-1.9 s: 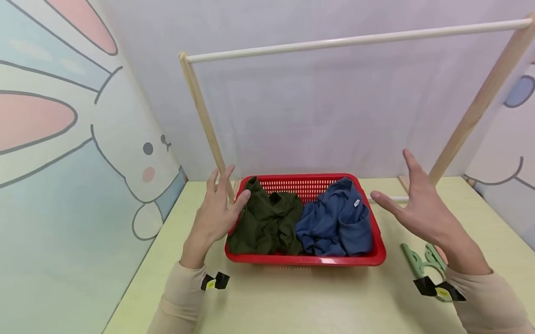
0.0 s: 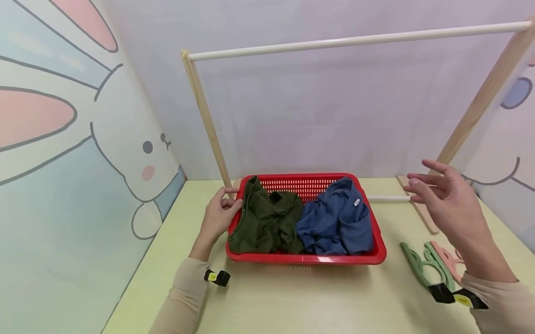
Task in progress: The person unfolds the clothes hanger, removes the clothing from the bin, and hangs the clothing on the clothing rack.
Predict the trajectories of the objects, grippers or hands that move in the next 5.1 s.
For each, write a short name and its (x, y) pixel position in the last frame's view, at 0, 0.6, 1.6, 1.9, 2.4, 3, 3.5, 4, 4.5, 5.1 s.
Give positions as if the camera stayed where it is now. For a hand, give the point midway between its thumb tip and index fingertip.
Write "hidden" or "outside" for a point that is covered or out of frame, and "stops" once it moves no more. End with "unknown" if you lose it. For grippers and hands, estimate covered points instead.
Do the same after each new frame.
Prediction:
right hand: (421, 173) (464, 194) (492, 238) (483, 237) (477, 244) (469, 257) (467, 262) stops

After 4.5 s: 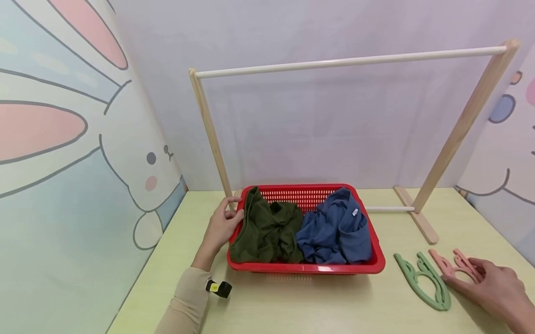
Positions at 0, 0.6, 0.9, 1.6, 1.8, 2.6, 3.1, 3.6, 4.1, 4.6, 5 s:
pink folding clothes hanger: (459, 269) (459, 268) (463, 265) (470, 258) (471, 256) (473, 252) (474, 244) (467, 209) (434, 186) (401, 171) (398, 171)
right hand: (468, 275) (467, 274) (471, 270) (477, 259) (478, 256) (477, 251) (482, 241) (469, 208) (437, 182) (405, 167) (400, 168)

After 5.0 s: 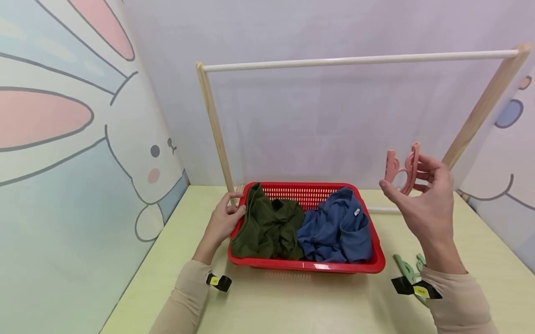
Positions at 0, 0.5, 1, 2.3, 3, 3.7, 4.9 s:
pink folding clothes hanger: (402, 172) (402, 170) (398, 171) (384, 173) (378, 176) (363, 180) (336, 193)
left hand: (244, 203) (243, 202) (243, 203) (242, 194) (255, 194) (291, 190) (313, 204)
right hand: (403, 169) (404, 168) (401, 168) (386, 171) (380, 174) (364, 180) (336, 193)

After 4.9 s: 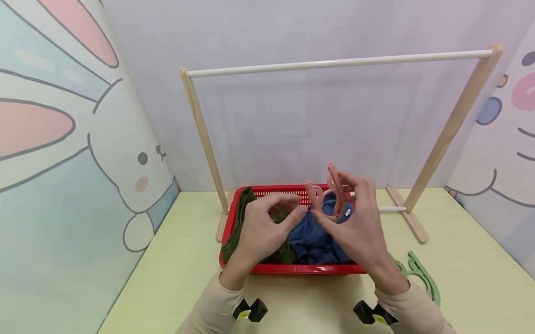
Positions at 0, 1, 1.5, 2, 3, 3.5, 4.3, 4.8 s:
pink folding clothes hanger: (327, 195) (317, 203) (311, 205) (305, 207) (305, 216) (303, 216) (300, 216) (299, 213)
left hand: (305, 207) (302, 204) (296, 201) (291, 198) (296, 202) (287, 196) (280, 191) (273, 187)
right hand: (327, 195) (316, 204) (313, 205) (319, 199) (324, 207) (330, 201) (343, 196) (344, 195)

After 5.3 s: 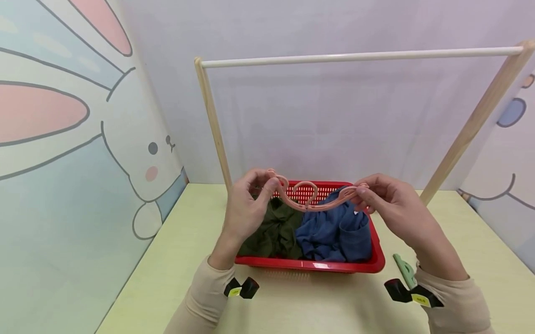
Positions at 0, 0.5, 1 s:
pink folding clothes hanger: (308, 206) (307, 201) (312, 195)
left hand: (278, 180) (271, 176) (266, 179)
right hand: (357, 192) (359, 191) (367, 186)

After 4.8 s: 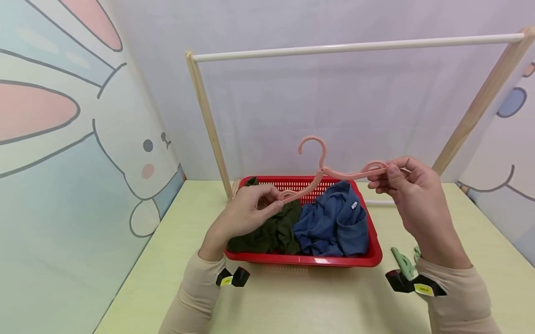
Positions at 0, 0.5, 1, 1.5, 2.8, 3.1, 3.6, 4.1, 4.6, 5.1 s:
pink folding clothes hanger: (322, 172) (317, 170) (311, 172) (310, 161) (306, 173) (308, 174) (306, 175) (301, 172) (282, 167) (279, 164)
left hand: (283, 208) (282, 209) (282, 208) (277, 186) (284, 193) (285, 193) (281, 191) (277, 189) (259, 183) (256, 180)
right hand: (386, 168) (381, 170) (374, 175) (371, 176) (350, 183) (348, 189) (347, 189) (358, 181) (359, 185) (366, 187)

